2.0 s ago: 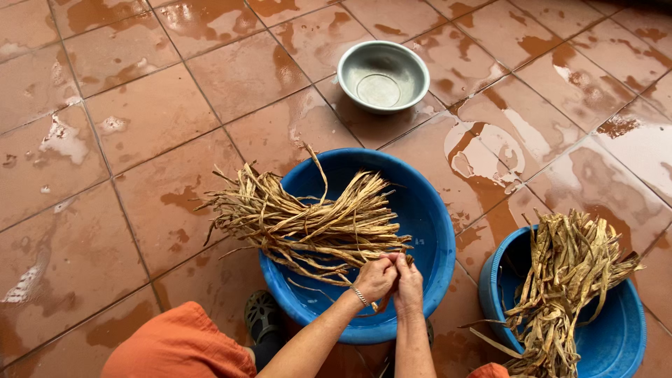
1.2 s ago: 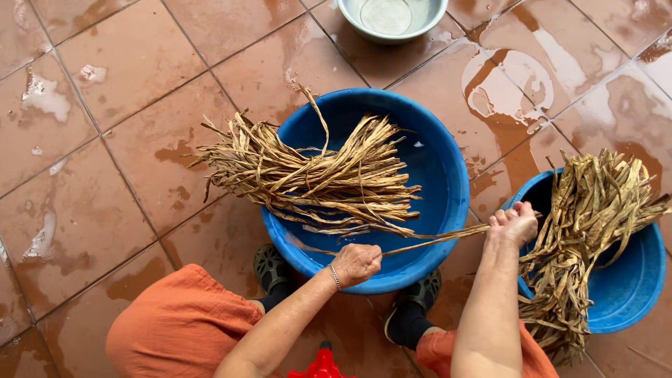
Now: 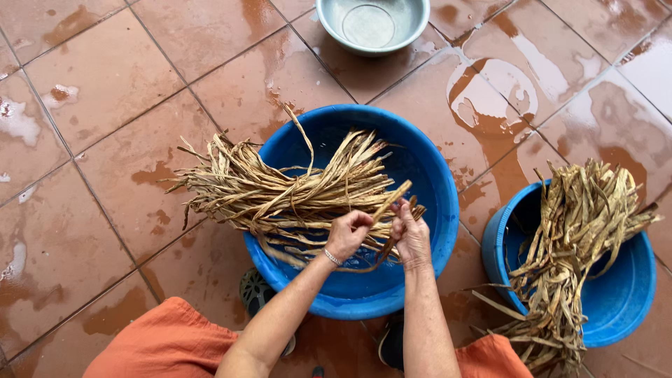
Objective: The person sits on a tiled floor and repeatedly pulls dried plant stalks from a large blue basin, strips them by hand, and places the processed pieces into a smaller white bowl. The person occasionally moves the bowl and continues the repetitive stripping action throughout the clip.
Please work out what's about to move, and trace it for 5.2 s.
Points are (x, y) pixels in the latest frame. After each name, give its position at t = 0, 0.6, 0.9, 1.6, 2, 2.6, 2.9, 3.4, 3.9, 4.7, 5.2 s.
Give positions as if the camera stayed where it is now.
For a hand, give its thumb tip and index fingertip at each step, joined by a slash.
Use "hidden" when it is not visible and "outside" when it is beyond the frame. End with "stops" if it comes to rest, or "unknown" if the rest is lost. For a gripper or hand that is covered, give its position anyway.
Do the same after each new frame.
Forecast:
handful of wet brown stalks: (394, 231) (386, 226) (402, 231) (458, 251) (418, 247) (370, 267) (379, 254) (370, 263) (378, 245) (416, 241) (450, 235)
left hand: (369, 226)/(371, 221) (389, 223)/(390, 225) (401, 241)/(394, 242) (402, 293)/(396, 295) (324, 274)/(322, 272) (322, 149)/(313, 142) (345, 177)/(343, 168) (357, 273)/(358, 268) (377, 237)/(379, 238) (397, 265)/(391, 269) (377, 270)/(373, 273)
right hand: (406, 207)/(401, 201) (395, 218)/(384, 215) (414, 213)/(404, 216) (546, 201)/(542, 203) (526, 205)/(517, 207) (342, 265)/(340, 266) (378, 224)/(380, 221) (378, 251)/(380, 251) (382, 231)/(375, 229) (463, 204)/(457, 207) (545, 191)/(537, 195)

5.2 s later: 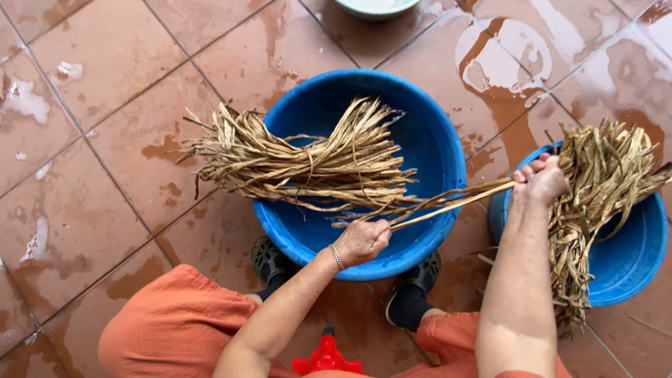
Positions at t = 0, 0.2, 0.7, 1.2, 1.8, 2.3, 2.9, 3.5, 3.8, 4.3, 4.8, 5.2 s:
silver metal bowl: (377, 7) (377, 7) (377, 7) (377, 7) (377, 7) (377, 7) (377, 7) outside outside (601, 45) outside outside
tied bundle of golden stalks: (304, 164) (304, 164) (304, 164) (305, 168) (294, 155) (296, 166) stops
handful of wet brown stalks: (457, 200) (465, 195) (495, 187) (416, 198) (401, 184) (354, 157) (302, 173) (302, 189) (299, 177) (302, 168) (314, 150) (323, 142)
left hand: (384, 232)/(381, 235) (379, 237)/(375, 240) (329, 224)/(328, 224) (327, 210)/(343, 163) (322, 182)/(326, 155) (355, 163)/(357, 158) (314, 175)/(320, 178) (316, 191)/(321, 190) (315, 183)/(320, 183) (312, 161)/(315, 162) (331, 149)/(332, 152) (339, 145)/(340, 155)
right hand: (556, 156)/(546, 160) (579, 155)/(573, 156) outside/(660, 162) (399, 184)/(399, 184) (402, 162)/(400, 159) (374, 138)/(373, 123) (376, 62)/(379, 35) (367, 69)/(368, 59) (390, 17)/(398, 20) outside (615, 371)/outside outside

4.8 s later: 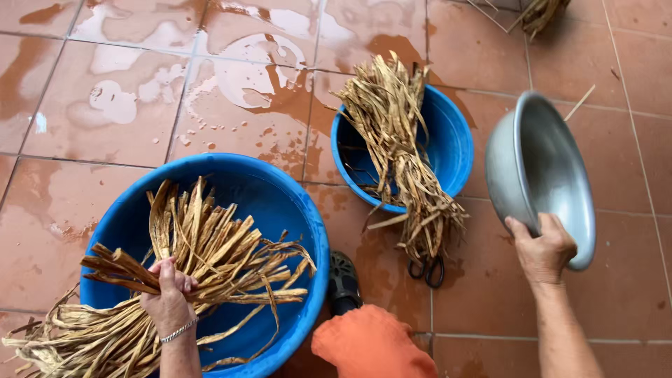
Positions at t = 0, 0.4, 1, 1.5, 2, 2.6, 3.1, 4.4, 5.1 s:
silver metal bowl: (541, 178) (535, 269) (531, 278) (531, 278) (531, 278) (498, 236) (394, 174) (389, 170) (389, 170)
small blue bucket: (402, 147) (402, 147) (405, 149) (323, 76) (280, 60) stops
handful of wet brown stalks: (152, 279) (150, 269) (161, 272) (155, 275) (134, 271) (122, 219) (227, 107) (396, 186) (396, 186)
left hand: (168, 263)/(174, 261) (168, 257)/(182, 260) (181, 263)/(192, 264) (174, 264)/(185, 266) (132, 252)/(155, 251) (115, 191)/(128, 198) (159, 58)/(194, 79) (342, 179)/(335, 176) (280, 292)/(280, 283)
right hand: (508, 221)/(530, 226) (488, 287)/(501, 290) (455, 231)/(473, 220) (345, 140)/(349, 130) (467, 278)/(428, 271) (471, 283)/(471, 278) (393, 226)/(394, 224) (385, 235)/(383, 237) (332, 224)/(331, 219)

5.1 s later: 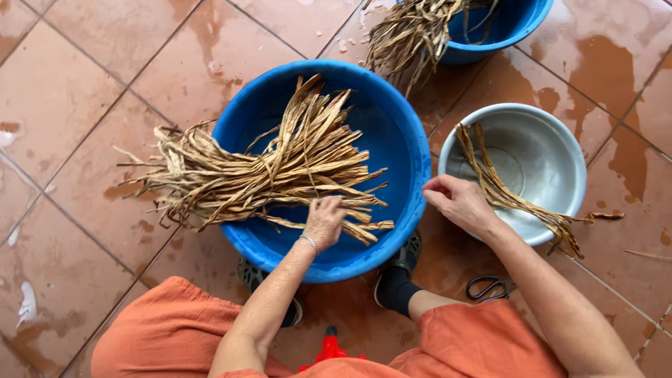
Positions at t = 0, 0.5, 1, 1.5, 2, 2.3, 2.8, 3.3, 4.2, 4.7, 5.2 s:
handful of wet brown stalks: hidden (359, 193) (385, 180) (423, 183) (426, 184) (388, 220) (378, 238) (351, 207) (417, 201) (431, 197) (439, 198)
left hand: (339, 223)/(343, 215) (346, 208)/(348, 203) (396, 196)/(392, 198) (356, 232)/(352, 237) (323, 239)/(323, 236) (309, 241)/(311, 241) (342, 222)/(342, 220) (330, 203)/(330, 203) (408, 212)/(404, 214) (374, 235)/(368, 237) (348, 242)/(343, 245)
right hand: (429, 194)/(429, 189) (384, 196)/(378, 193) (418, 164)/(401, 169) (531, 88)/(524, 92) (584, 90)/(573, 94) (482, 160)/(469, 166) (416, 200)/(404, 201) (373, 196)/(366, 194) (439, 172)/(429, 175) (523, 136)/(518, 136) (587, 127)/(580, 128)

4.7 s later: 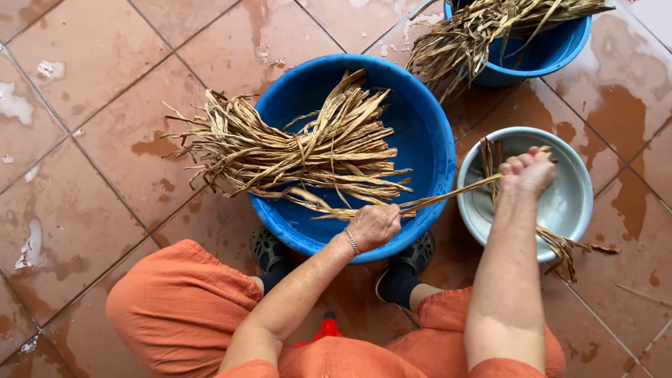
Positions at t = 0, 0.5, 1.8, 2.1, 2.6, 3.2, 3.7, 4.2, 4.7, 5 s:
handful of wet brown stalks: (452, 194) (459, 196) (466, 222) (446, 217) (414, 217) (404, 193) (404, 192) (425, 178) (443, 187) (458, 184)
left hand: (398, 220)/(392, 222) (374, 222)/(370, 225) (347, 233)/(349, 229) (352, 234)/(351, 230) (345, 175)/(346, 173) (393, 181)/(401, 182) (410, 179)/(406, 187) (420, 182)/(415, 190) (408, 211)/(404, 216) (375, 229)/(369, 234)
right hand: (538, 153)/(534, 152) (593, 152)/(588, 151) (585, 167)/(574, 178) (543, 154)/(524, 157) (422, 166)/(417, 169) (408, 170)/(406, 167) (417, 166)/(402, 168) (447, 139)/(441, 145) (508, 138)/(507, 137) (564, 132)/(562, 132)

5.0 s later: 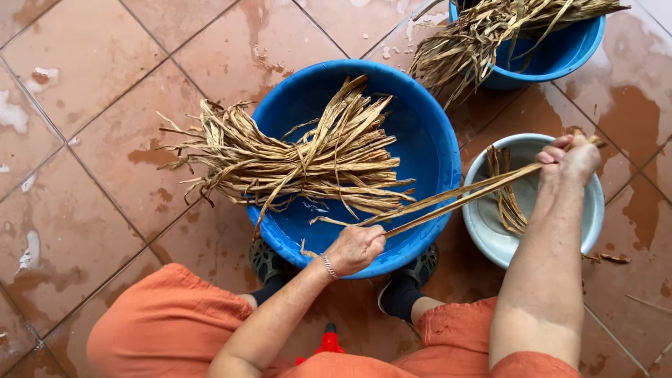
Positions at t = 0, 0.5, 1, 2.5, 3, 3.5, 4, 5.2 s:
handful of wet brown stalks: (467, 194) (485, 184) (445, 207) (442, 192) (468, 192) (513, 192) (510, 204) (420, 207)
left hand: (381, 242)/(374, 247) (337, 219)/(334, 221) (321, 232)/(321, 227) (449, 194)/(440, 193) (426, 223)/(420, 224) (378, 243)/(374, 243) (333, 221)/(332, 220) (330, 176)/(316, 179)
right hand: (579, 141)/(578, 142) (651, 132)/(642, 138) (514, 163)/(504, 176) (468, 170)/(451, 174) (550, 140)/(545, 145) outside unknown

